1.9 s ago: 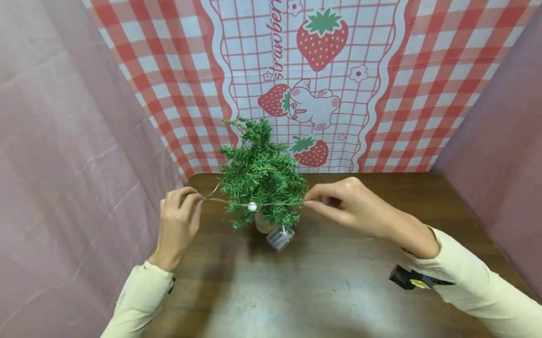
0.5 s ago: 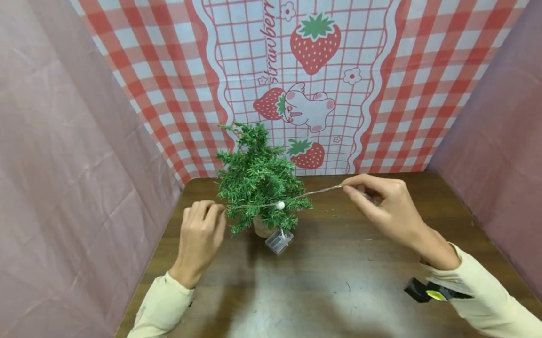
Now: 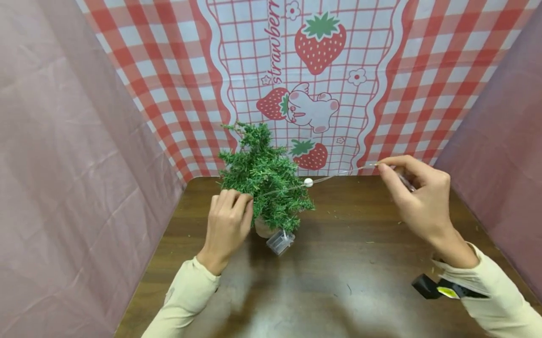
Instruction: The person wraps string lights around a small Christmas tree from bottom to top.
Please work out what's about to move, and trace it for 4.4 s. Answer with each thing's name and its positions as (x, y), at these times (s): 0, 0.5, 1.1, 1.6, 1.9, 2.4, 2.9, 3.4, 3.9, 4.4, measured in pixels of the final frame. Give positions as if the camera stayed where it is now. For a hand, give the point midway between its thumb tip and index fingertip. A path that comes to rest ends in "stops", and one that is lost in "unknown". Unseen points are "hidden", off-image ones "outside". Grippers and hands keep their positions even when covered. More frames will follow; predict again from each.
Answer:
small green Christmas tree: (264, 182) (261, 187) (264, 190) (262, 194) (267, 194) (294, 203) (306, 209) stops
string lights with battery box: (308, 183) (346, 194) (327, 158) (308, 150) (302, 152) (313, 162) (328, 168) (324, 163) (319, 147) (312, 142)
left hand: (257, 200) (287, 206) (259, 202) (223, 175) (243, 180) (268, 191) (269, 188) (274, 149) (316, 133) (321, 134)
right hand: (384, 168) (416, 156) (386, 110) (351, 96) (338, 99) (339, 103) (345, 107) (339, 104) (331, 81) (309, 76)

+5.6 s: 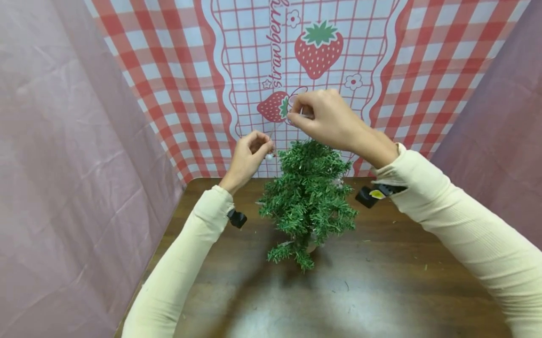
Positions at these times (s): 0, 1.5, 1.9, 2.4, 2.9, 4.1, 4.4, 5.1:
string lights with battery box: (271, 153) (273, 178) (280, 189) (301, 194) (316, 184) (323, 165) (323, 162) (312, 156)
left hand: (277, 144) (274, 174) (272, 188) (283, 196) (293, 197) (276, 166) (281, 145) (305, 127)
right hand: (296, 119) (308, 177) (313, 200) (335, 195) (352, 173) (369, 141) (363, 135) (339, 124)

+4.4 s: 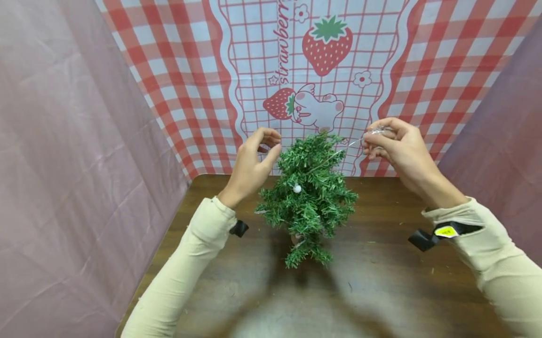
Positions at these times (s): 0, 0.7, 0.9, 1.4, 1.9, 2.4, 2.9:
string lights with battery box: (329, 161) (317, 154) (315, 155) (314, 159) (306, 161) (307, 164) hidden
left hand: (286, 142) (311, 124) (314, 126) (316, 125) (306, 124) (304, 123) unknown
right hand: (371, 133) (346, 122) (336, 119) (314, 117) (322, 120) (338, 124) unknown

